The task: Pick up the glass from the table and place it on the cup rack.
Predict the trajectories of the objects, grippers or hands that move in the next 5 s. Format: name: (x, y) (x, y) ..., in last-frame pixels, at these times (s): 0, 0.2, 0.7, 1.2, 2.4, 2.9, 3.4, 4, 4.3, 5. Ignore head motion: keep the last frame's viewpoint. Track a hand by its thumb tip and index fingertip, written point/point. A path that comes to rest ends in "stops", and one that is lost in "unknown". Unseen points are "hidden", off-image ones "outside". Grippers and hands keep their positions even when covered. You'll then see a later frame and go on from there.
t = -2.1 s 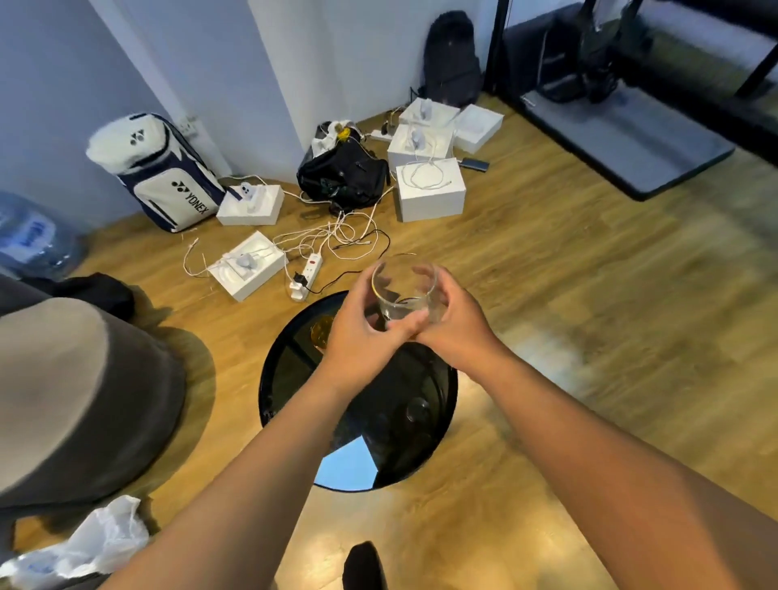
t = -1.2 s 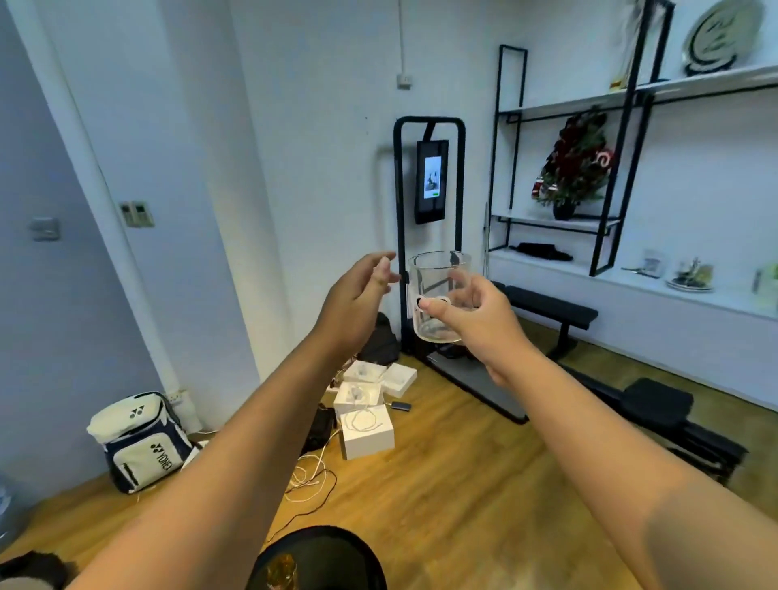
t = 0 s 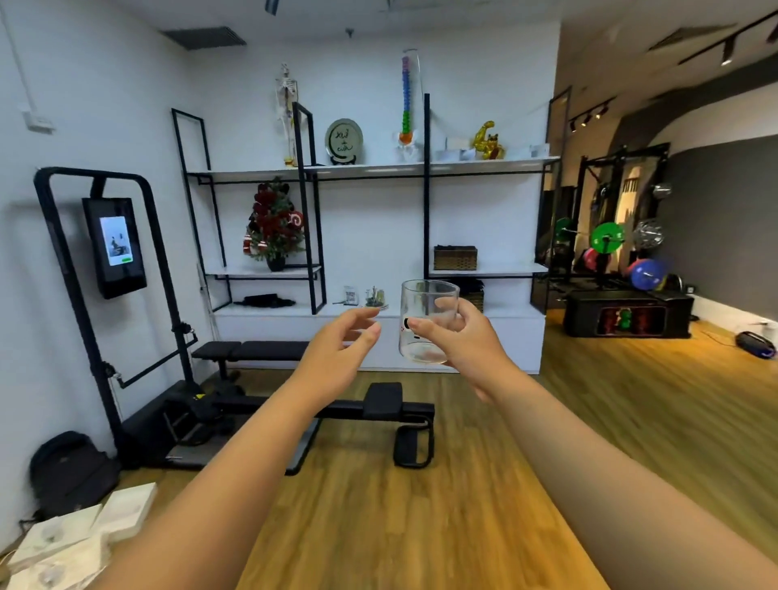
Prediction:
clear glass with cartoon print: (428, 321) (461, 318) (544, 284) (534, 274) (518, 244) (504, 240) (483, 238) (475, 239) (466, 236) (433, 237)
left hand: (382, 321)/(385, 307) (419, 313)/(419, 300) (497, 284)/(492, 273) (501, 272)/(499, 263) (494, 246)/(496, 238) (485, 242)/(487, 236) (465, 242)/(467, 236) (462, 240)/(463, 235) (454, 240)/(454, 235) (426, 241)/(425, 236)
right hand: (414, 322)/(436, 304) (450, 315)/(470, 300) (534, 280)/(544, 270) (524, 270)/(535, 263) (513, 241)/(520, 237) (499, 239)/(505, 235) (478, 237)/(485, 234) (472, 239)/(476, 235) (462, 237)/(465, 233) (430, 237)/(433, 234)

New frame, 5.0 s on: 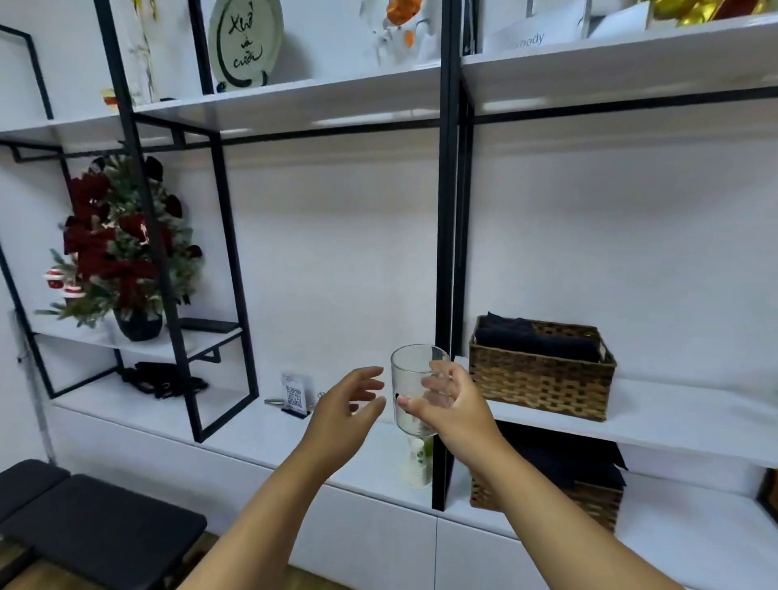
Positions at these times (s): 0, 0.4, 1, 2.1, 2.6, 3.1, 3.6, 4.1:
clear glass with cartoon print: (419, 389) (373, 351) (335, 321) (281, 313) (302, 306) (322, 334) (320, 376) (318, 397)
left hand: (380, 399)/(382, 369) (361, 377)/(344, 331) (343, 338)/(311, 303) (290, 321)/(277, 312) (312, 310)/(301, 303) (318, 344)/(312, 322) (323, 387)/(319, 366) (324, 407)/(315, 396)
right hand: (396, 396)/(424, 363) (355, 355)/(376, 334) (322, 329)/(336, 313) (282, 309)/(282, 311) (310, 306)/(305, 310) (327, 330)/(332, 331) (313, 379)/(323, 364) (319, 401)/(332, 387)

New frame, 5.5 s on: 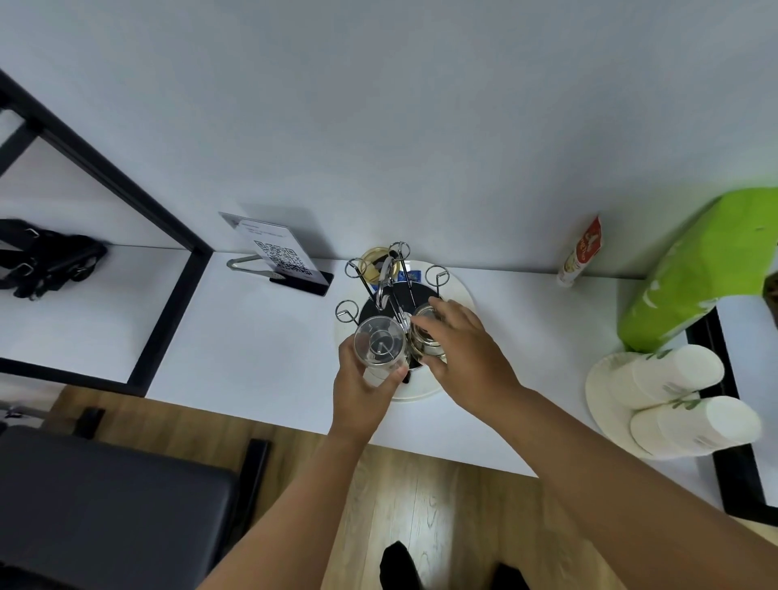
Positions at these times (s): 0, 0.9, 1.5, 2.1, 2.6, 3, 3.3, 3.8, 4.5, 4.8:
left hand: (406, 369)/(371, 339) (356, 353)/(331, 319) (259, 256)/(271, 183) unknown
right hand: (429, 357)/(414, 317) (432, 350)/(425, 296) (427, 307)/(430, 159) unknown

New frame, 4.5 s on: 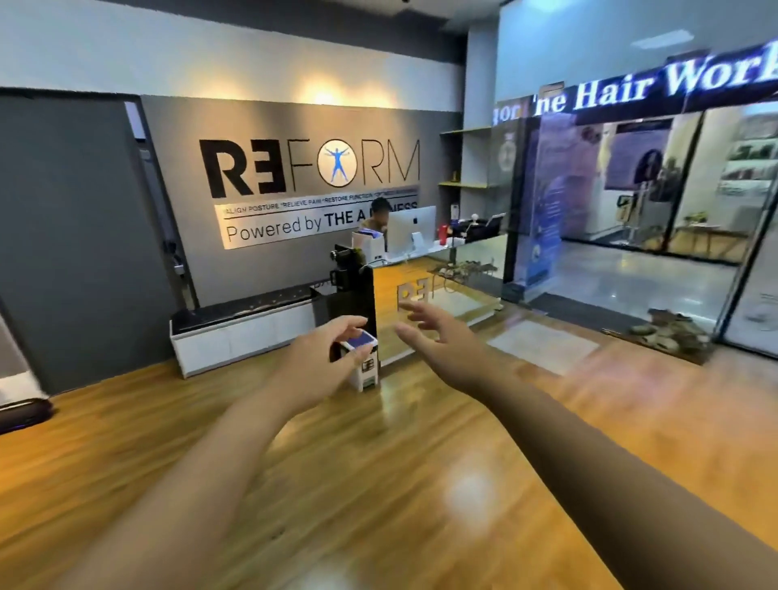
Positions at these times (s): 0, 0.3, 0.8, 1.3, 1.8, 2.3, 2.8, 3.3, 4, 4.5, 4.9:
left hand: (377, 343)/(376, 317) (490, 305)/(486, 287) (576, 264)/(576, 250) (637, 234)/(642, 223) (713, 224)/(720, 216) outside outside outside outside outside outside
right hand: (404, 320)/(406, 298) (511, 288)/(512, 271) (602, 263)/(606, 249) (670, 237)/(680, 227) (759, 225)/(776, 217) outside outside outside outside outside outside

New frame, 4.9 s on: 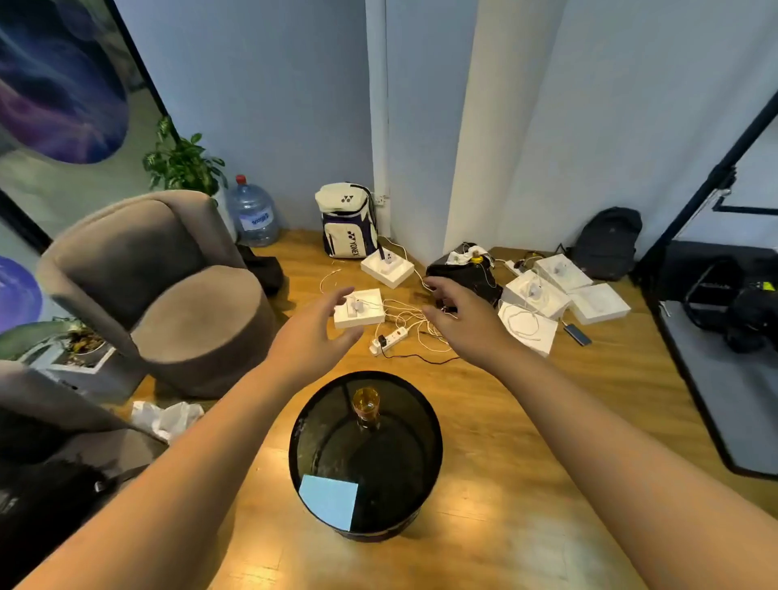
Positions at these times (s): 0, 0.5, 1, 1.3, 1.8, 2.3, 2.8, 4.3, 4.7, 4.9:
amber glass: (366, 404) (366, 404) (366, 404) (366, 404) (366, 404) (366, 404) (366, 403) (402, 332) (418, 305) (454, 314)
left hand: (364, 327)/(353, 281) (350, 305)/(337, 261) (338, 298)/(341, 270) (342, 326)/(348, 298) (363, 381)/(359, 348) (372, 420)/(353, 387) (380, 418)/(352, 387) (415, 358)/(396, 286) (422, 354)/(405, 230) (434, 385)/(423, 224)
right hand: (426, 304)/(426, 273) (389, 281)/(394, 260) (367, 279)/(380, 259) (373, 302)/(388, 282) (383, 355)/(394, 332) (391, 407)/(399, 386) (393, 423)/(401, 401) (385, 362)/(422, 314) (380, 348)/(442, 288) (406, 355)/(506, 293)

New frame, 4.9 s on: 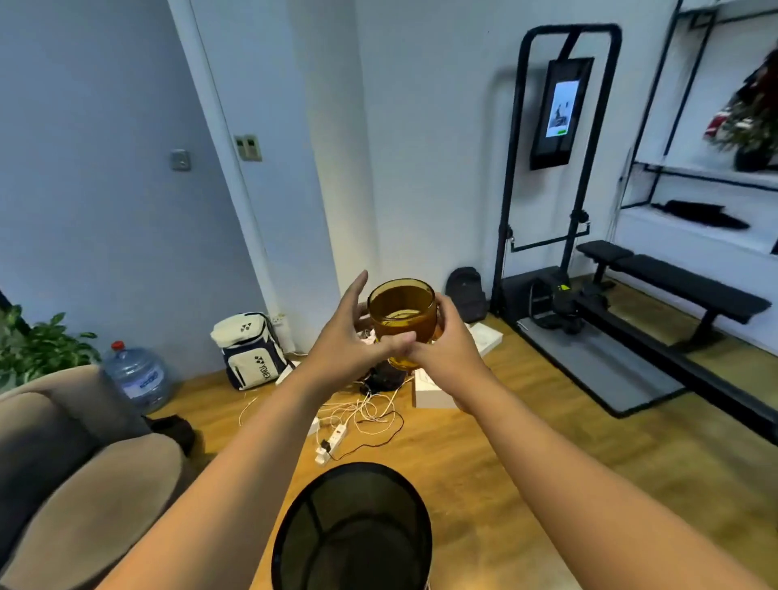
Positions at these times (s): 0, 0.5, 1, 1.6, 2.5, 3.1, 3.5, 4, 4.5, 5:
amber glass: (402, 319) (689, 286) outside outside outside hidden outside outside outside outside
left hand: (413, 338)/(372, 273) (624, 315)/(595, 255) outside outside outside outside outside outside outside outside
right hand: (392, 335)/(424, 291) (676, 289)/(714, 242) outside outside unknown

